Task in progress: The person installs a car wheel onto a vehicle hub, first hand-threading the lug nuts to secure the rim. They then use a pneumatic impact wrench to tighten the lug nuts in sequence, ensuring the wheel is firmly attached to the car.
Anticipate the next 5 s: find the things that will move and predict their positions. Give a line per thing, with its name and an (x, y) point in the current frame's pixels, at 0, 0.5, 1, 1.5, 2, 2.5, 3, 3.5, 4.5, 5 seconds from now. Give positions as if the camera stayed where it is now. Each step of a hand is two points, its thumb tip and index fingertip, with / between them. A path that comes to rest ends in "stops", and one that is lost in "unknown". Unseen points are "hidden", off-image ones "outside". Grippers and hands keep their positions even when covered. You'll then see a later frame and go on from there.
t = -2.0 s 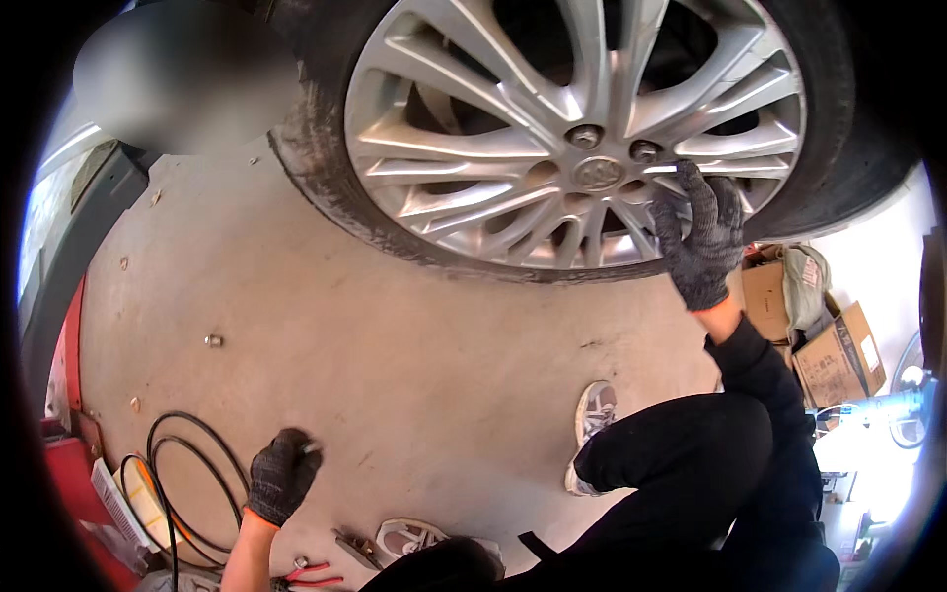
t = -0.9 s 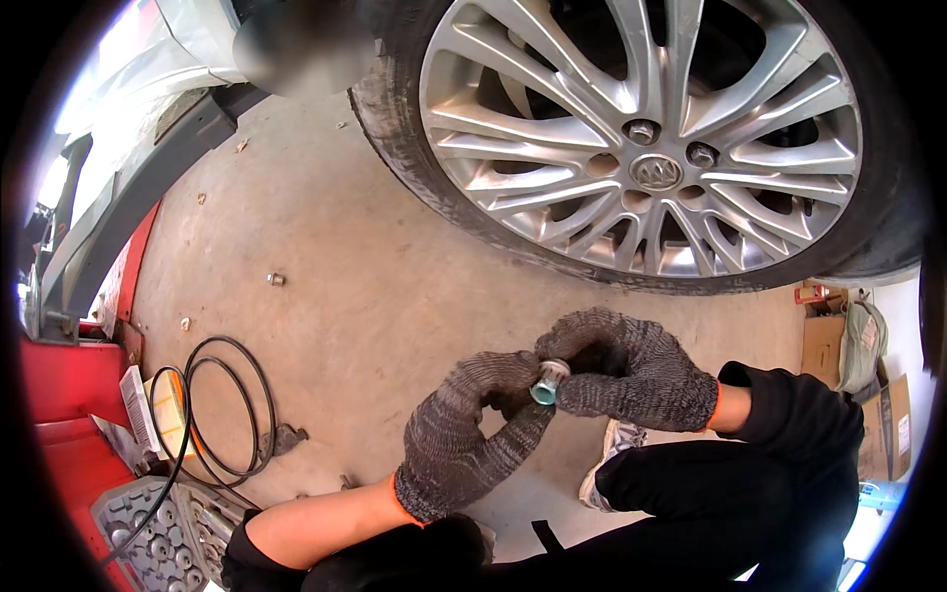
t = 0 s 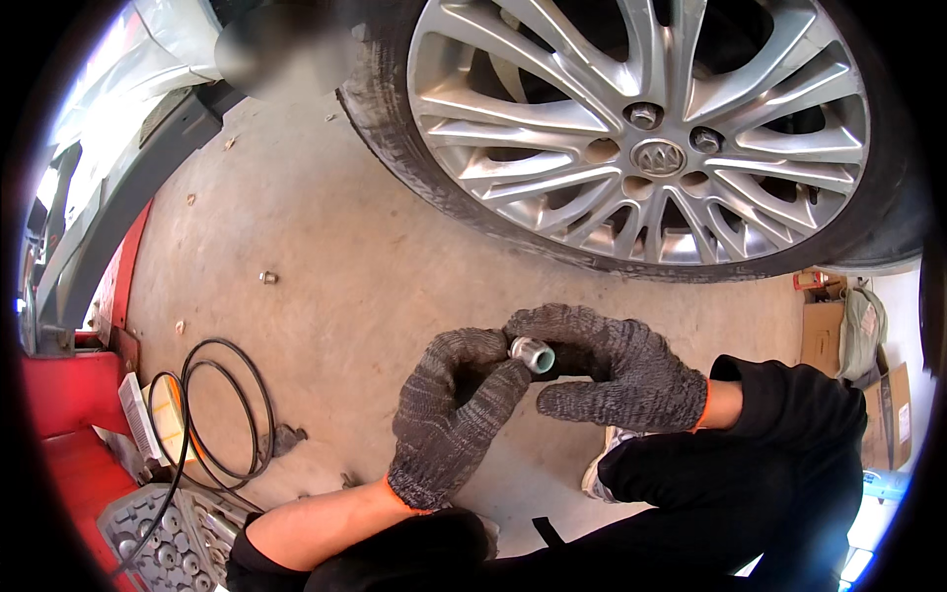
silver lug nut with green end: (533, 355) (747, 253) (712, 202) (701, 183) (622, 165) (617, 155) (612, 146) (613, 150) (564, 158) (573, 157)
left hand: (517, 376)/(506, 353) (698, 341)/(693, 323) (580, 245)/(574, 222) (593, 232)/(583, 189) (589, 220)/(582, 202) (577, 222)/(577, 202) (583, 221)/(586, 201) (573, 220)/(569, 203) (595, 163)/(569, 163) (591, 168)/(576, 150)
right hand: (550, 384)/(528, 328) (747, 263)/(749, 240) (702, 207)/(716, 211) (685, 188)/(698, 195) (603, 183)/(624, 181) (611, 149)/(621, 166) (605, 159)/(621, 176) (604, 237)/(612, 249) (555, 512)/(537, 511) (505, 546)/(486, 543)

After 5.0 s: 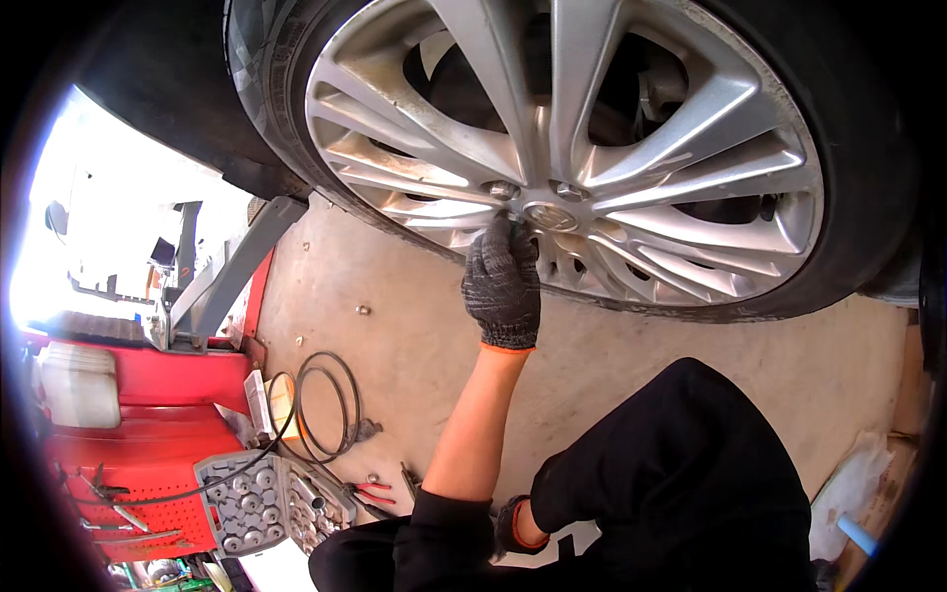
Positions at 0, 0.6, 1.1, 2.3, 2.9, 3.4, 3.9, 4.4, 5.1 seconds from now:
right hand: (519, 545)/(509, 539) (536, 427)/(539, 406) (671, 299)/(673, 290) (674, 299)/(682, 289) (675, 294)/(682, 286) (674, 292)/(681, 283) (670, 297)/(684, 282) (678, 293)/(686, 282) (669, 294)/(688, 275)

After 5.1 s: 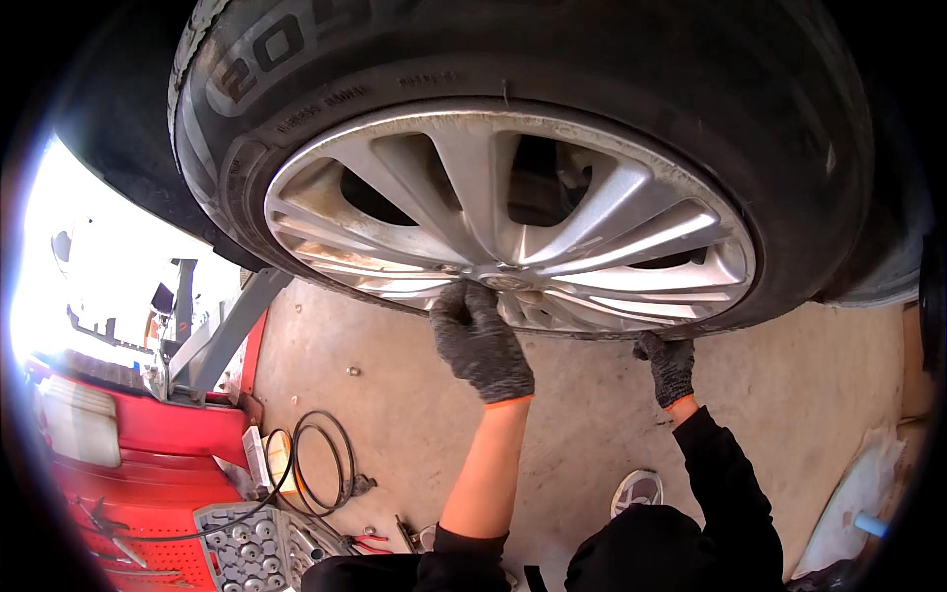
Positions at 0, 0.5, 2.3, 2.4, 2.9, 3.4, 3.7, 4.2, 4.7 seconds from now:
silver lug nut: (352, 370) (352, 370) (352, 370) (352, 370) hidden hidden hidden (509, 448) (629, 361)
car wheel with silver alloy rim: (506, 283) (504, 280) (594, 230) (608, 227) (559, 258) (496, 281) stops
left hand: (473, 287)/(469, 284) (472, 282)/(487, 283) (336, 493)/(333, 492) (354, 466)/(350, 460) (368, 368)/(365, 369) (392, 373)/(392, 363) (503, 464)/(518, 440) (442, 463)/(436, 449) (489, 303)/(447, 279)
right hand: (642, 337)/(660, 317) (648, 334)/(660, 322) (690, 324)/(687, 318) (696, 322)/(692, 315) (677, 335)/(679, 329) (611, 401)/(616, 387) (497, 469)/(487, 448) (458, 468)/(465, 458) (580, 393)/(584, 356)

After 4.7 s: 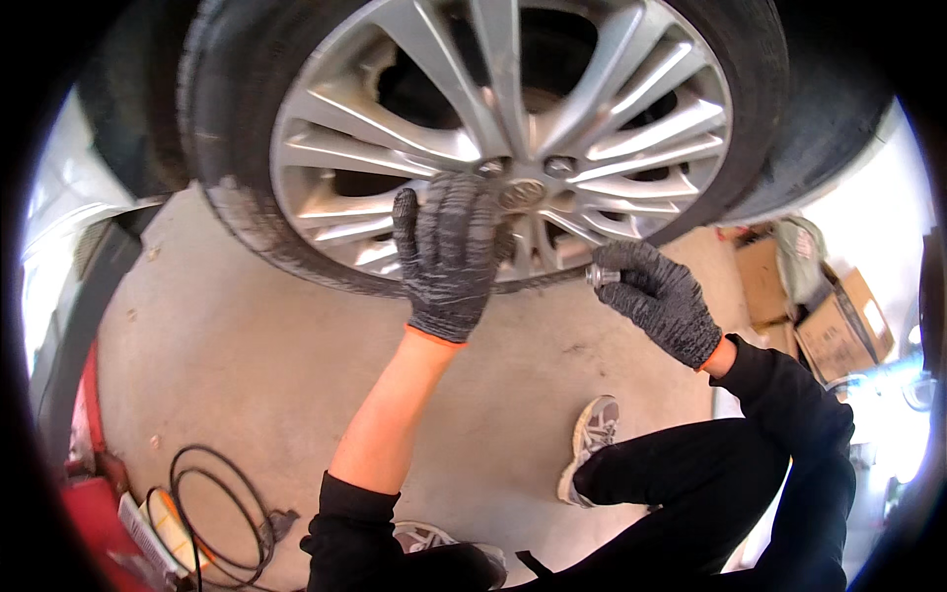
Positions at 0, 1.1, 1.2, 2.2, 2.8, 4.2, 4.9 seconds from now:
silver lug nut: (602, 275) hidden hidden (554, 199) (556, 198) (558, 193) (550, 196)
left hand: (503, 218)/(493, 178) (455, 224)/(423, 170) (458, 228)/(420, 174) (457, 228)/(426, 176) (445, 225)/(426, 178) (461, 230)/(427, 177) (458, 231)/(426, 175)
right hand: (608, 290)/(603, 258) (555, 198)/(562, 193) (546, 195)/(557, 195) (551, 208)/(567, 198) (545, 210)/(571, 204) (546, 189)/(539, 198) (544, 196)/(561, 196)

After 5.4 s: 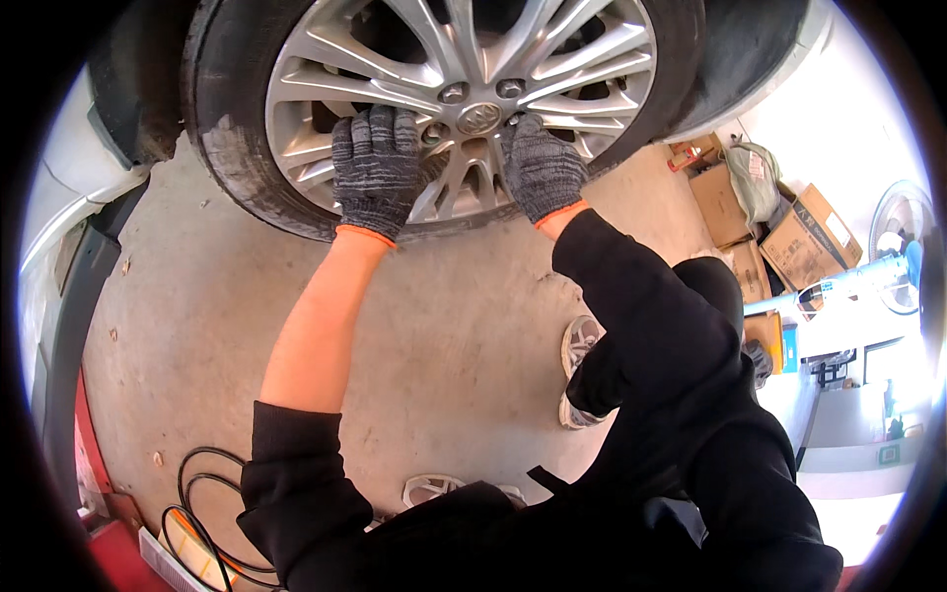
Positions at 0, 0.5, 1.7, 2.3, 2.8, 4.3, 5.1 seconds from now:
silver lug nut: (515, 121) (503, 126) (468, 136) (467, 136) (493, 130) (511, 122) (511, 122)
car wheel with silver alloy rim: (478, 118) (467, 121) (425, 134) (437, 132) (436, 135) (424, 143) (436, 140)
left hand: (435, 151)/(405, 107) (402, 158)/(374, 107) (499, 121)/(507, 134) (504, 138)/(498, 151) (517, 120)/(523, 134) (449, 166)/(434, 168) (425, 147)/(412, 154)
right hand: (507, 143)/(520, 135) (564, 144)/(574, 149) (510, 159)/(508, 130) (517, 154)/(514, 129) (520, 155)/(513, 130) (517, 167)/(522, 133) (521, 170)/(528, 130)

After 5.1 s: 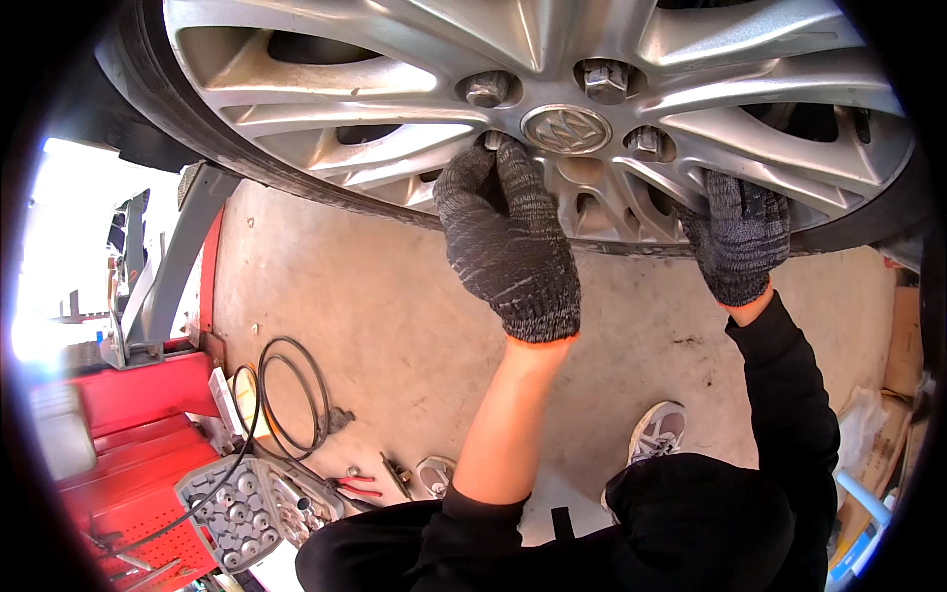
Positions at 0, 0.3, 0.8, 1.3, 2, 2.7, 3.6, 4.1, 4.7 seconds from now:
car wheel with silver alloy rim: (565, 130) (568, 124) (585, 120) (590, 117) (592, 119) (610, 111) (605, 110) (604, 113) (599, 115)
left hand: (505, 153)/(494, 157) (509, 148)/(487, 148) (499, 144)/(516, 147) (517, 156)/(492, 148) (510, 152)/(523, 147) (517, 174)/(521, 171) (489, 150)/(525, 148) (519, 182)/(489, 164) (525, 160)/(484, 139)
right hand: (689, 206)/(704, 153) (690, 208)/(706, 152) (690, 194)/(716, 150) stops

